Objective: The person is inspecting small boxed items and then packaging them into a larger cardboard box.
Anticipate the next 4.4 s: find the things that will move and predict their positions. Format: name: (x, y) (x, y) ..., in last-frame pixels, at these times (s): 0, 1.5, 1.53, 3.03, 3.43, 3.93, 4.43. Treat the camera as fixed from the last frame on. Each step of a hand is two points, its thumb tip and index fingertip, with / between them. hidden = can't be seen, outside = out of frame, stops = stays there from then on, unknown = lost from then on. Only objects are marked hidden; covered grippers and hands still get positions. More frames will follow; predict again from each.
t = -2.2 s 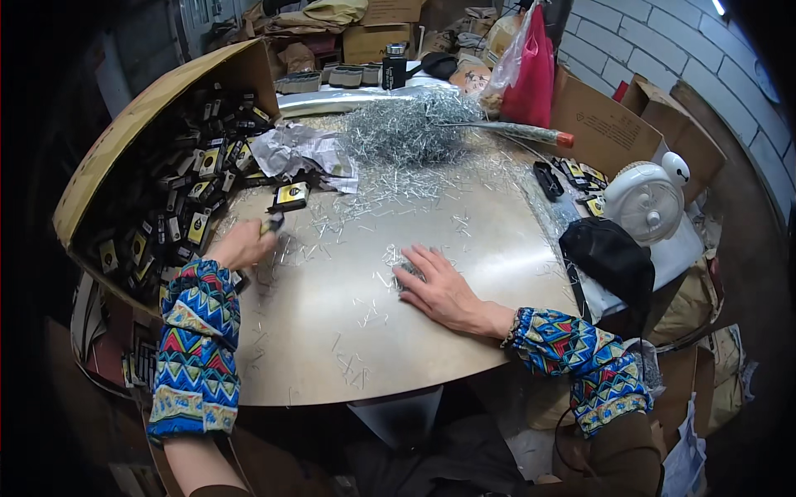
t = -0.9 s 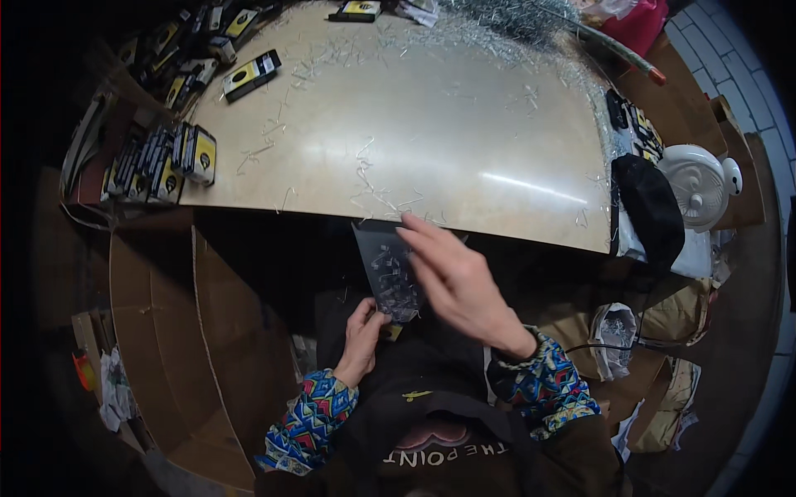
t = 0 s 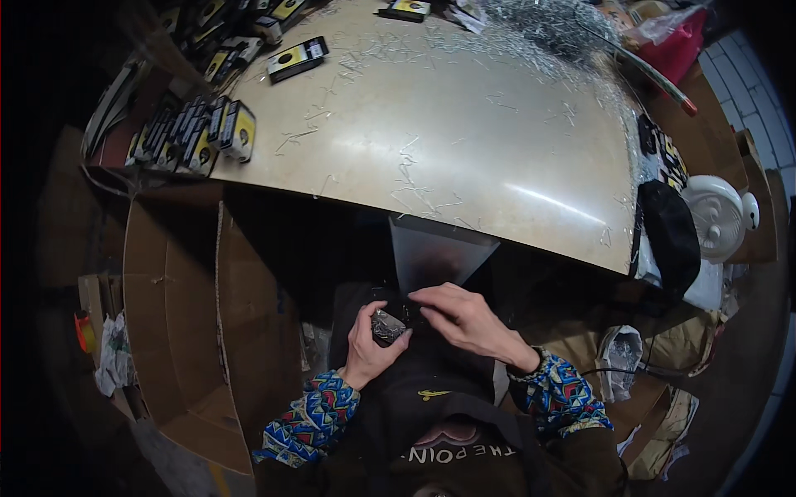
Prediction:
small black and yellow box: (387, 328) (404, 250) (404, 250) (413, 236) (409, 232) (407, 232) (411, 216)
left hand: (408, 328)/(383, 298) (422, 266)/(388, 219) (423, 266)/(389, 219) (428, 254)/(400, 197) (429, 251)/(392, 189) (426, 240)/(393, 190) (413, 230)/(403, 170)
right hand: (425, 312)/(415, 295) (429, 269)/(424, 241) (428, 271)/(424, 241) (435, 245)/(431, 222) (435, 233)/(431, 211) (428, 241)/(428, 212) (430, 214)/(434, 202)

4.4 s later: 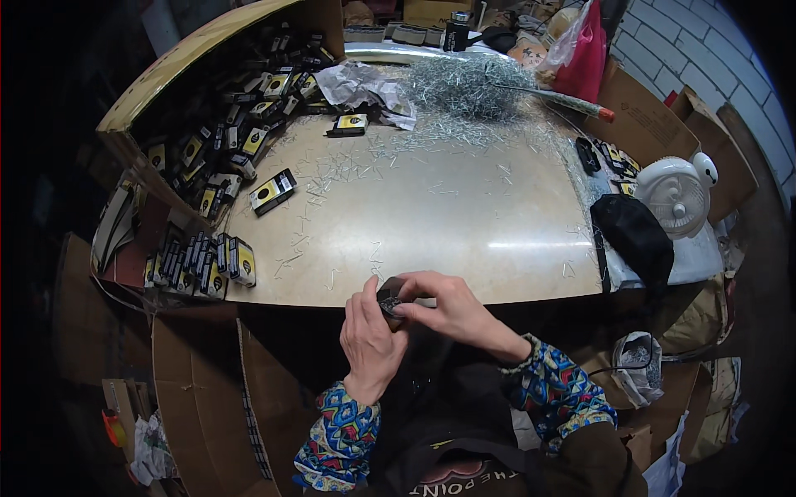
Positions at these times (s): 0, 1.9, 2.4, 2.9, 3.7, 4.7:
small black and yellow box: (391, 307) (375, 349) (418, 396) (419, 391) (421, 390) (421, 396)
small bunch of metal clips: hidden (426, 204) (426, 204) (420, 209) (409, 218) (393, 267)
left hand: (397, 317)/(374, 273) (388, 354)/(361, 323) (410, 381)/(411, 375) (413, 375)/(415, 369) (417, 375)/(418, 369) (417, 381)/(416, 378)
right hand: (404, 302)/(406, 291) (390, 336)/(396, 339) (441, 372)/(435, 382) (426, 234)/(432, 221) (436, 226)/(423, 210) (388, 285)/(393, 253)

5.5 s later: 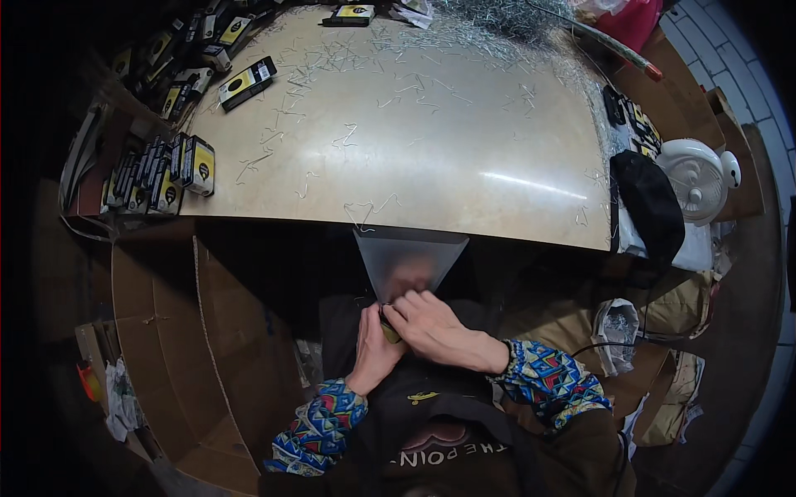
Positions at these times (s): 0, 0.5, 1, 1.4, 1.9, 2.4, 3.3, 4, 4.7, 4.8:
small black and yellow box: (391, 327) (363, 317) (371, 294) (367, 266) (371, 263) (380, 266) (379, 271) (470, 161) (207, 157) (207, 157)
left hand: (409, 336)/(385, 304) (383, 328)/(345, 287) (399, 302)/(354, 258) (392, 285)/(351, 237) (400, 275)/(343, 223) (405, 276)/(353, 224) (393, 269)/(366, 239) (410, 240)/(382, 192) (248, 105)/(237, 79) (255, 100)/(244, 79)
right hand: (408, 327)/(389, 305) (406, 309)/(402, 299) (388, 294)/(387, 268) (412, 246)/(405, 234) (406, 268)/(408, 243) (393, 274)/(389, 249) (391, 265)/(388, 248) (480, 193)/(479, 174) (323, 81)/(323, 60) (355, 69)/(357, 48)

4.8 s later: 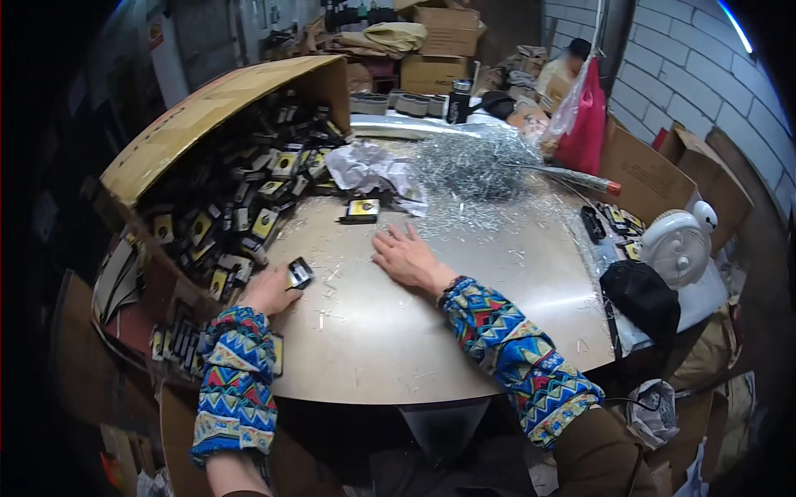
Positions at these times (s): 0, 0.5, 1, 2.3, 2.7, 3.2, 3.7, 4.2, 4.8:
small black and yellow box: (296, 275) (326, 317) (402, 462) (424, 474) (426, 450) (417, 428) stops
small bunch of metal clips: hidden (457, 315) (430, 337) hidden hidden hidden hidden hidden hidden
left hand: (294, 289)/(280, 268) (328, 313)/(325, 300) (393, 451)/(396, 443) (434, 481)/(411, 458) (440, 458)/(403, 431) (434, 440)/(400, 412) (442, 432)/(396, 407) (438, 431)/(404, 408) (430, 426)/(405, 416)
right hand: (374, 262)/(372, 241) (462, 303)/(455, 288) (429, 343)/(428, 312) (448, 470)/(431, 460) (442, 438)/(436, 430) (441, 418)/(433, 406) (443, 431)/(434, 412) (434, 431)/(428, 413) (430, 432)/(423, 421)

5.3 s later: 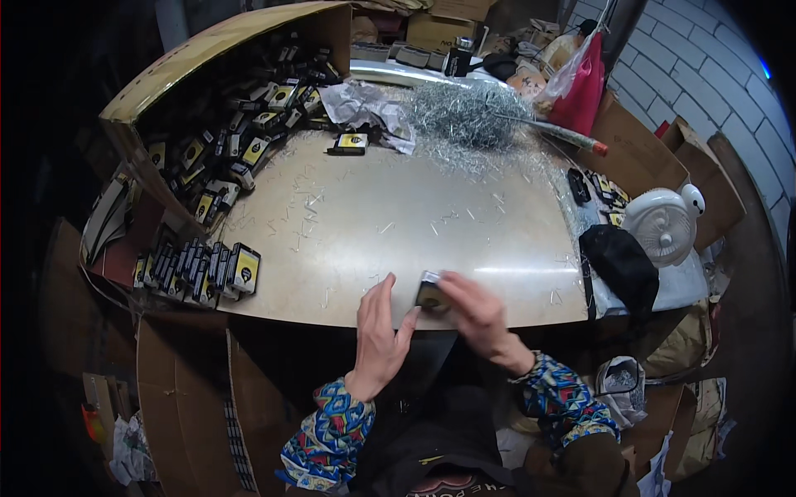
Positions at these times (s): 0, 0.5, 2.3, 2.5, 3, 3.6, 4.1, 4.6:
small black and yellow box: (433, 292) (274, 249) (274, 241) stops
small black and yellow box: (350, 144) (350, 144) (368, 399) (405, 409) (410, 414) (390, 416) (394, 375) (387, 364)
small bunch of metal clips: hidden hidden (430, 232) (377, 288) (413, 386) hidden hidden hidden
left hand: (408, 310)/(393, 281) (288, 256)/(276, 218) (350, 383)/(355, 375) (404, 398)/(403, 388) (411, 405)/(402, 391) (409, 424)/(380, 390) (408, 388)/(373, 349) (402, 377)/(373, 341)
right hand: (452, 298)/(444, 280) (461, 195)/(462, 186) (431, 238)/(435, 212) (370, 298)/(362, 273) (427, 355)/(412, 341) (419, 390)/(410, 376) (419, 363)/(415, 349) (414, 348)/(413, 345)

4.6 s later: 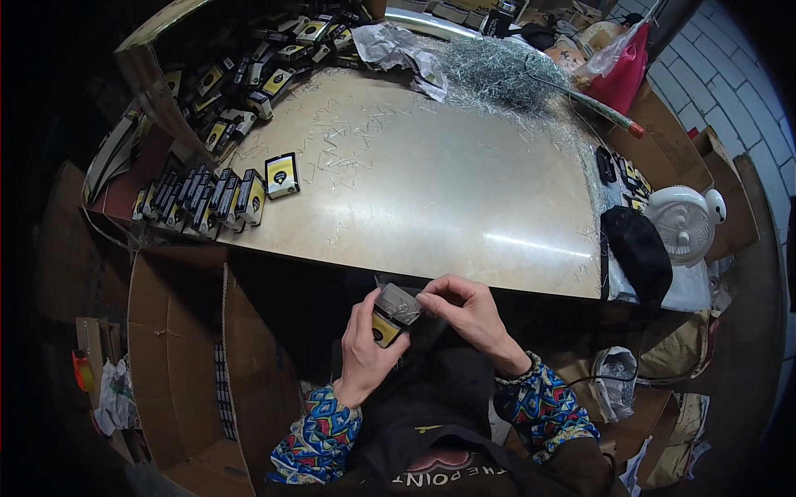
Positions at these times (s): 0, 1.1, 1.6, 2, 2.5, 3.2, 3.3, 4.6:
small black and yellow box: (392, 316) (394, 302) (389, 304) (393, 306) (396, 305) (387, 295) (386, 295) (398, 284)
left hand: (404, 332)/(379, 290) (405, 320)/(377, 274) (408, 317)/(374, 276) (404, 321)/(378, 278) (405, 326)/(379, 277) (410, 312)/(381, 273) (410, 312)/(382, 273) (406, 318)/(369, 262)
right hand: (422, 301)/(420, 298) (421, 285)/(418, 277) (401, 314)/(393, 288) (405, 303)/(406, 289) (403, 295)/(402, 284) (412, 299)/(415, 292) (412, 298)/(415, 291) (425, 269)/(418, 262)

